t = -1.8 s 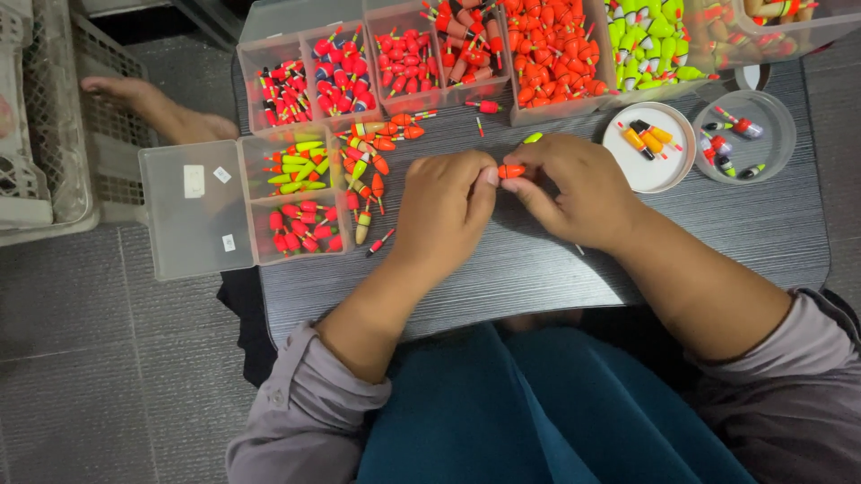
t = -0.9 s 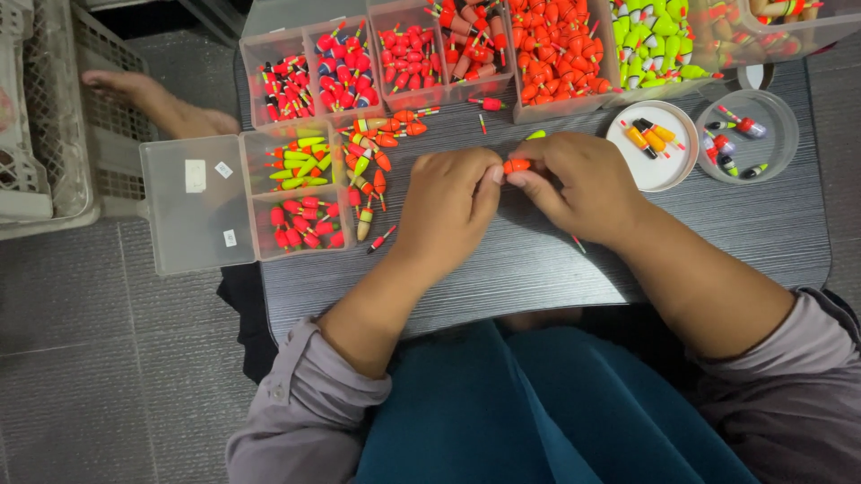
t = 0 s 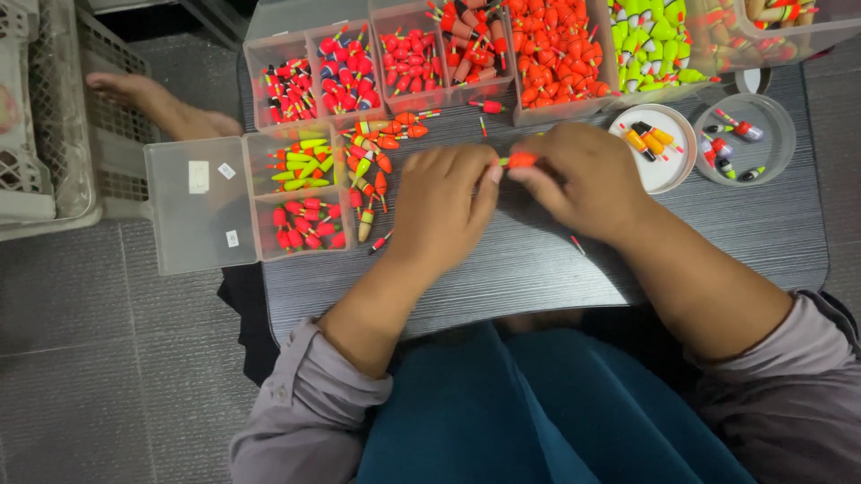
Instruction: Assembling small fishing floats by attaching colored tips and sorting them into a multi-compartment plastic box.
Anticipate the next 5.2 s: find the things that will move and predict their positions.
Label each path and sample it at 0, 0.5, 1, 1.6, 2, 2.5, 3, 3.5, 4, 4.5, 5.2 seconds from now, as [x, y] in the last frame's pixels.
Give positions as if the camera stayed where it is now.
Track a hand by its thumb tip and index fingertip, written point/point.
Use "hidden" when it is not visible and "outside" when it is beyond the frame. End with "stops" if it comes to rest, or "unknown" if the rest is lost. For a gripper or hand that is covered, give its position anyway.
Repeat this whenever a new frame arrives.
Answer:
orange oval float: [417, 130] [462, 149] [505, 167] [514, 167] [516, 165] [516, 166] [516, 167] [517, 171] [517, 160] hidden hidden
red barrel-shaped float: [491, 108] [491, 108] [491, 108] [491, 108] [491, 108] [491, 108] [491, 108] [491, 108] [491, 108] [491, 108] [496, 155]
left hand: [498, 171]/[499, 164] [423, 143]/[419, 124] [494, 172]/[500, 150] [497, 176]/[501, 179] [496, 174]/[502, 175] [499, 173]/[502, 175] [497, 172]/[503, 170] [497, 169]/[504, 181] [496, 166]/[503, 163] [486, 155]/[479, 101] [484, 151]/[479, 146]
right hand: [513, 169]/[518, 145] [568, 109]/[592, 58] [509, 172]/[510, 157] [508, 174]/[511, 153] [510, 176]/[515, 152] [512, 175]/[514, 155] [511, 175]/[512, 150] [509, 179]/[515, 162] [514, 168]/[519, 142] [523, 144]/[522, 116] [505, 165]/[509, 147]

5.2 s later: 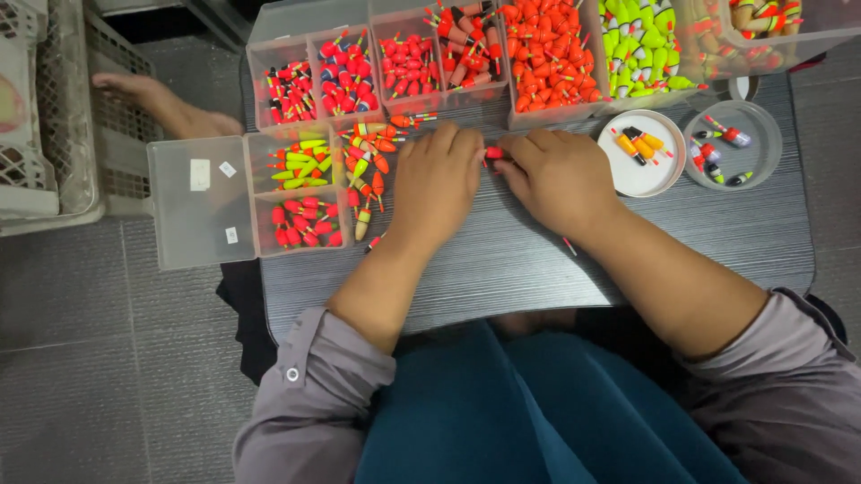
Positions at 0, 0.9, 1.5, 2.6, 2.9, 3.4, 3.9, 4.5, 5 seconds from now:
red barrel-shaped float: [494, 153] [513, 165] [510, 165] [289, 228] [456, 220] [474, 223] [447, 209] [335, 221] [335, 221]
slim red and black float: [374, 242] [374, 242] [374, 242] [374, 242] [374, 242] [374, 242] [374, 242] [374, 242] [402, 222]
small red-tipped float stem: hidden hidden hidden [396, 283] [396, 283] [396, 283] [396, 283] [396, 283] [393, 263]
left hand: [482, 151]/[477, 145] [499, 169]/[501, 168] [494, 163]/[489, 168] [319, 211]/[315, 206] [441, 221]/[443, 220] [468, 231]/[463, 216] [451, 218]/[444, 215] [393, 292]/[381, 265] [410, 284]/[410, 267]
right hand: [502, 164]/[507, 147] [510, 167]/[516, 157] [510, 172]/[515, 152] [503, 190]/[499, 178] [475, 226]/[467, 205] [484, 218]/[478, 213] [488, 213]/[471, 200] [446, 229]/[440, 211] [412, 222]/[418, 208]

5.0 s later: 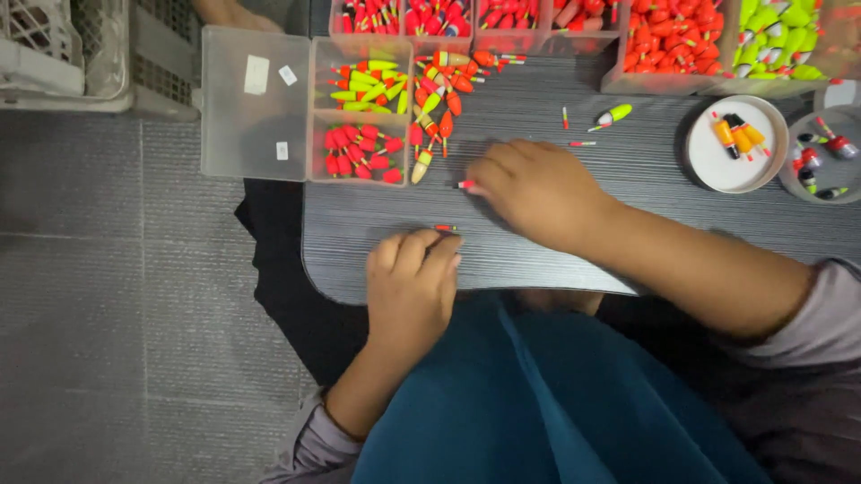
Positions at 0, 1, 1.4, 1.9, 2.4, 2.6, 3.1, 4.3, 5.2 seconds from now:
slim red and black float: [467, 184] [588, 136] [588, 126] [591, 130] [585, 131] [585, 135] [586, 132] [579, 127] hidden
left hand: [461, 254]/[464, 236] [580, 132]/[573, 137] [580, 125]/[579, 124] [580, 130]/[579, 129] [579, 142]/[581, 130] [573, 122]/[571, 134] [579, 135]/[573, 131] [573, 132]/[573, 117] [456, 79]/[458, 66]
right hand: [471, 186]/[478, 173] [585, 140]/[579, 131] [593, 134]/[579, 128] [596, 135]/[583, 132] [595, 136]/[582, 132] [590, 139]/[580, 132] [589, 137]/[579, 133] [591, 139]/[581, 128] [586, 140]/[586, 125]

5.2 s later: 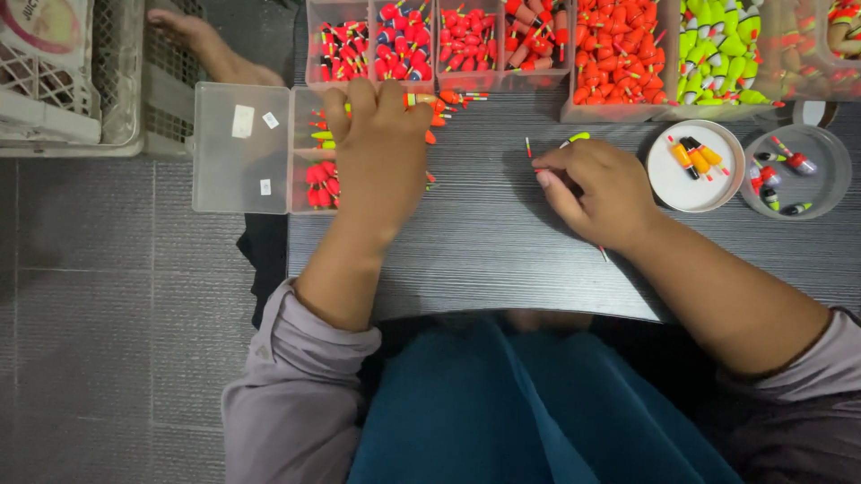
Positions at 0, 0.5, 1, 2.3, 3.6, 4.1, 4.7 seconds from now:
orange oval float: hidden [521, 162] [537, 169] [540, 175] hidden hidden hidden
left hand: [416, 125]/[418, 113] [513, 160]/[506, 158] [526, 165]/[520, 162] [528, 173]/[521, 172] [450, 131]/[450, 108] [529, 187]/[535, 175] [523, 177]/[523, 183]
right hand: [544, 176]/[543, 162] [531, 179]/[535, 156] [530, 180]/[540, 152] [535, 182]/[539, 167] [609, 110]/[632, 77] [539, 182]/[534, 166] [534, 188]/[546, 159]

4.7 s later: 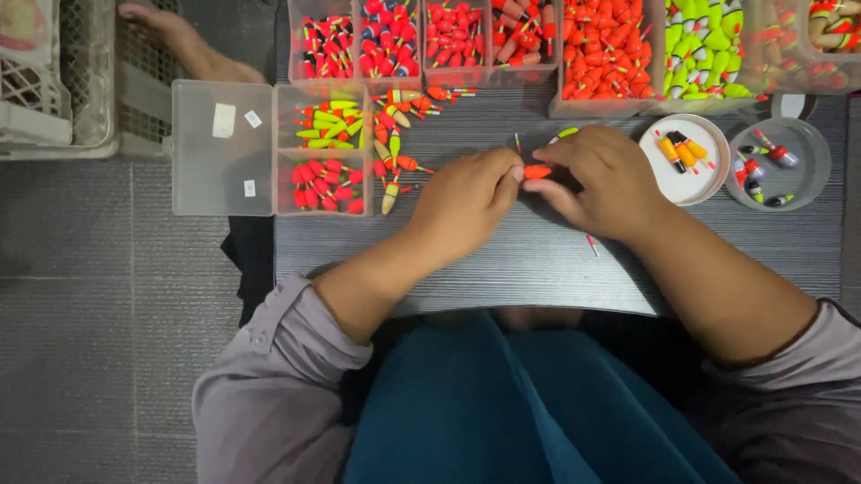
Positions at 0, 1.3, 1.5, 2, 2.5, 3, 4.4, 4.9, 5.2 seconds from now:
orange oval float: [537, 171] [540, 182] [542, 182] [680, 66] hidden hidden hidden hidden hidden
neon yellow and white float: [565, 133] [565, 133] [565, 133] [565, 133] [565, 142] hidden [483, 232] [488, 224] [498, 222]
red and yellow float tip: hidden hidden hidden hidden hidden hidden hidden [532, 203] [536, 224]
left hand: [517, 171]/[516, 177] [519, 181]/[519, 193] [519, 181]/[522, 189] [425, 164]/[430, 145] [455, 169]/[451, 161] [525, 189]/[520, 171] [494, 232]/[527, 250] [497, 231]/[526, 248] [504, 232]/[531, 243]
right hand: [528, 182]/[539, 152] [537, 189]/[543, 170] [532, 195]/[548, 174] [671, 73]/[682, 66] [589, 133]/[591, 124] [542, 190]/[538, 168] [451, 161]/[443, 134] [544, 212]/[539, 195] [547, 232]/[542, 220]

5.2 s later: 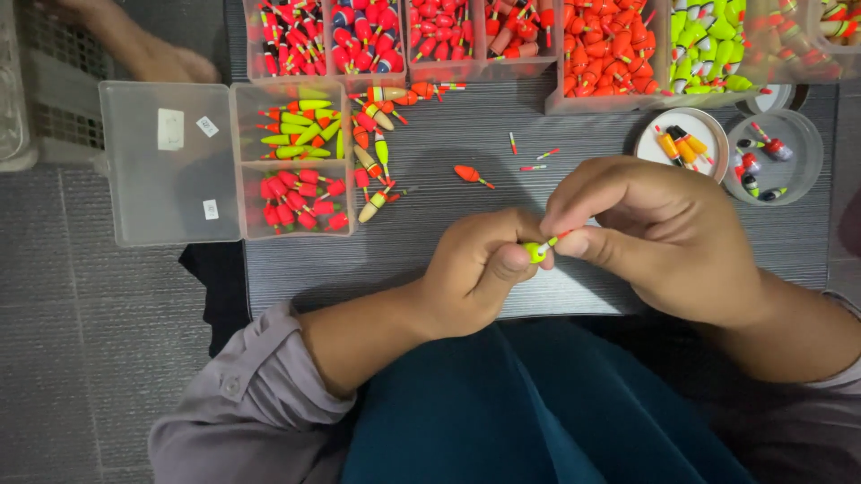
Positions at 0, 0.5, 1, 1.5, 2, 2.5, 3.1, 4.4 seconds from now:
neon yellow and white float: [535, 251] [537, 242] [557, 224] [556, 202] [548, 188] hidden hidden hidden
orange oval float with long stem: [467, 173] [467, 173] [467, 173] [467, 173] [475, 171] [484, 169] [535, 194] [536, 193]
red and yellow float tip: [557, 238] [556, 236] [572, 224] [571, 202] hidden hidden hidden hidden
left hand: [527, 251]/[549, 257] [530, 236]/[541, 257] [545, 224]/[546, 235] [546, 208]/[549, 186] [534, 196]/[530, 178] [466, 180]/[479, 144] [540, 201]/[525, 190] [537, 207]/[534, 173]
right hand: [569, 246]/[565, 234] [556, 242]/[557, 230] [577, 230]/[577, 217] [582, 198]/[563, 205] [565, 184]/[553, 195] [729, 73]/[768, 24] [553, 196]/[543, 194] [554, 195]/[542, 200]

